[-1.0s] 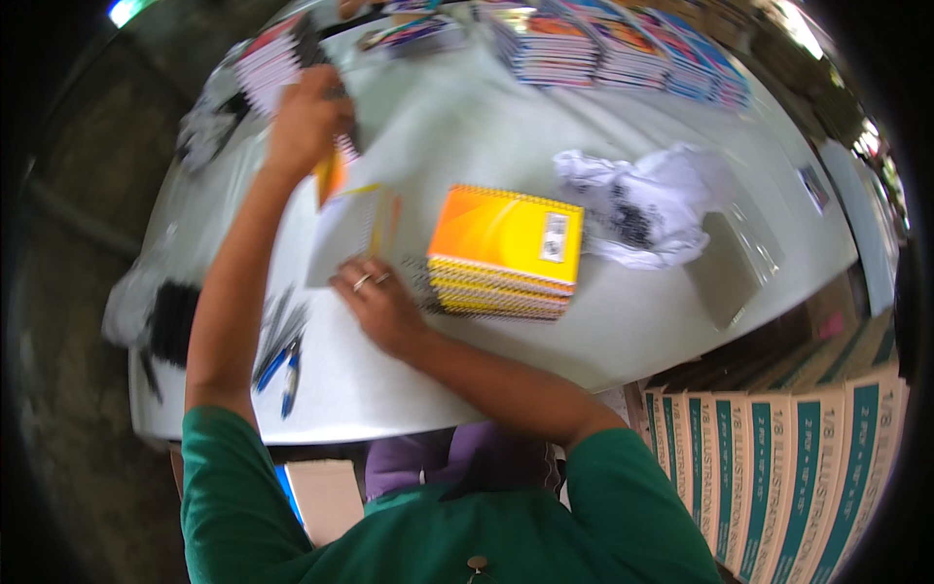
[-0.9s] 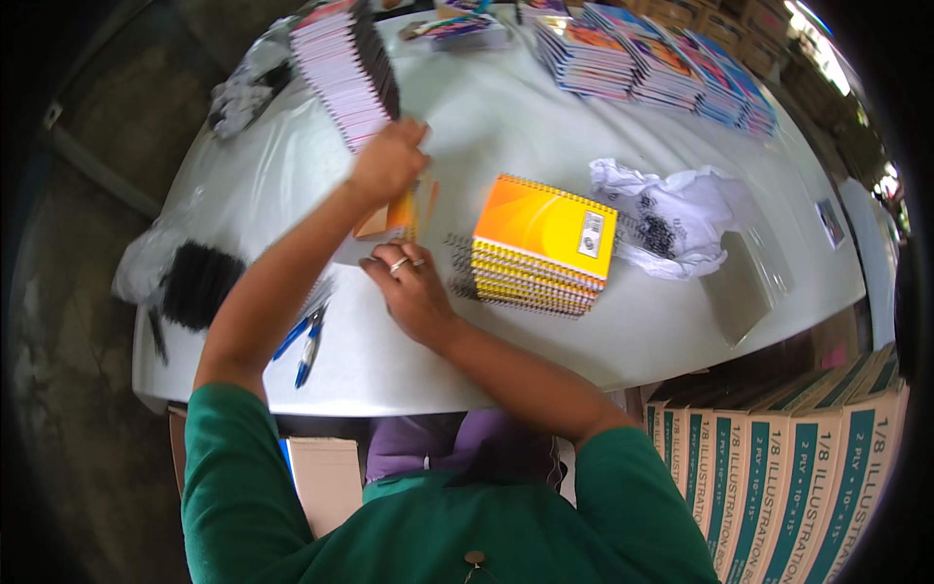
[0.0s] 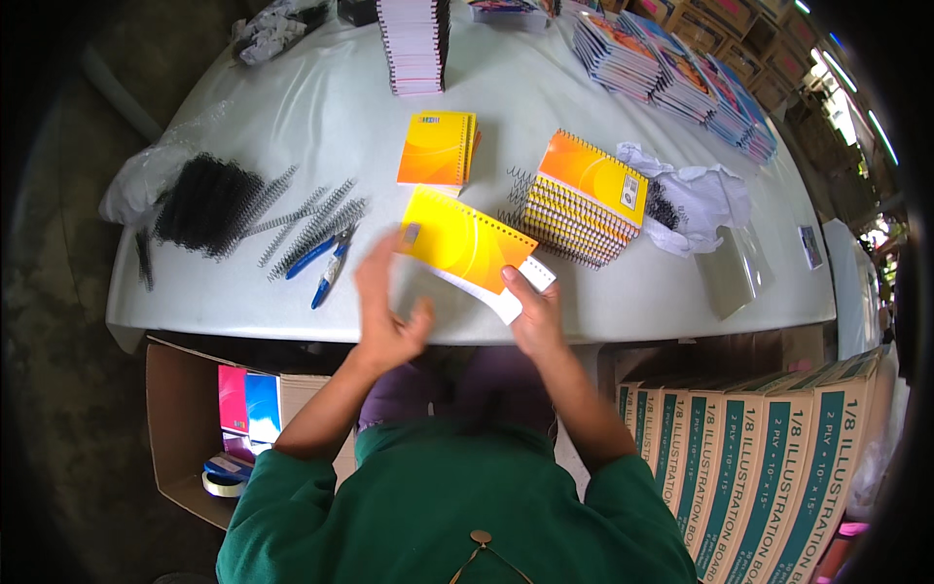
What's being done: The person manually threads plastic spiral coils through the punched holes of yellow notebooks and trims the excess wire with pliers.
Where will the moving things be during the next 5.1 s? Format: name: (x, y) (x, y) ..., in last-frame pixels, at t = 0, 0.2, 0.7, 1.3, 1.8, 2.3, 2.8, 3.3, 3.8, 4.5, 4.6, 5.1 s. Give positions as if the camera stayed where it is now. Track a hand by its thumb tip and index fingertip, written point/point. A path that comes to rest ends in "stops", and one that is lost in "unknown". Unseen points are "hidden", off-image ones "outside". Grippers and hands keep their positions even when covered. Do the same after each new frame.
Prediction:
yellow-orange notebook: (467, 248) (466, 276) (461, 279) (470, 274) (467, 277) (451, 302) (429, 332) (440, 331) (421, 310) (419, 302) (419, 295) (447, 305)
black spiral coil: (321, 238) (321, 238) (320, 207) (407, 250) (408, 251) (381, 265) (389, 306) (382, 290) (398, 301) (406, 292) (408, 282) (415, 290)
left hand: (420, 296)/(409, 240) (428, 289)/(427, 245) (321, 220)/(309, 205) (407, 252)/(397, 257) (397, 269)/(398, 259) (438, 367)/(422, 296) (415, 314)/(337, 248) (439, 363)/(385, 278) (453, 423)/(456, 349) (456, 375)/(459, 317) (455, 327)/(469, 288) (461, 322)/(466, 303)
right hand: (503, 272)/(498, 254) (478, 291)/(475, 264) (476, 281)/(469, 257) (484, 283)/(476, 258) (480, 288)/(469, 264) (466, 315)/(454, 289) (448, 338)/(429, 315) (445, 334)/(435, 310) (435, 335)/(443, 276) (436, 322)/(458, 260) (439, 315)/(466, 251) (433, 315)/(462, 249)

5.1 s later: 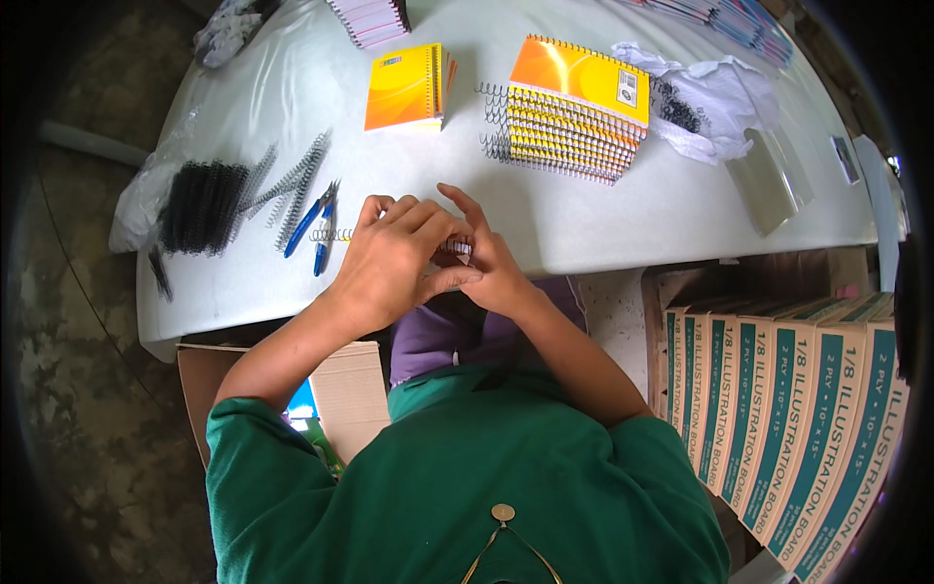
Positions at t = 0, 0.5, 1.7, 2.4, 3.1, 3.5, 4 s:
yellow-orange notebook: (438, 248) (473, 234) (580, 76) stops
yellow-orange notebook: (403, 88) (403, 88) (472, 202) (468, 198) (465, 206) (454, 239) (440, 281)
black spiral coil: (394, 239) (473, 221) (562, 98) stops
black spiral coil: hidden hidden (296, 187) (317, 156) (359, 192) (368, 215) (384, 257)
left hand: (457, 264)/(457, 243) (480, 254)/(480, 190) (470, 275)/(469, 244) (315, 179)/(330, 156) (385, 204)/(388, 169) (450, 311)/(421, 237) (423, 246)/(329, 192)
right hand: (431, 261)/(447, 185) (494, 245)/(507, 183) (478, 219)/(472, 197) (474, 207)/(460, 182) (472, 213)/(455, 187) (469, 246)/(451, 220) (456, 281)/(426, 259)

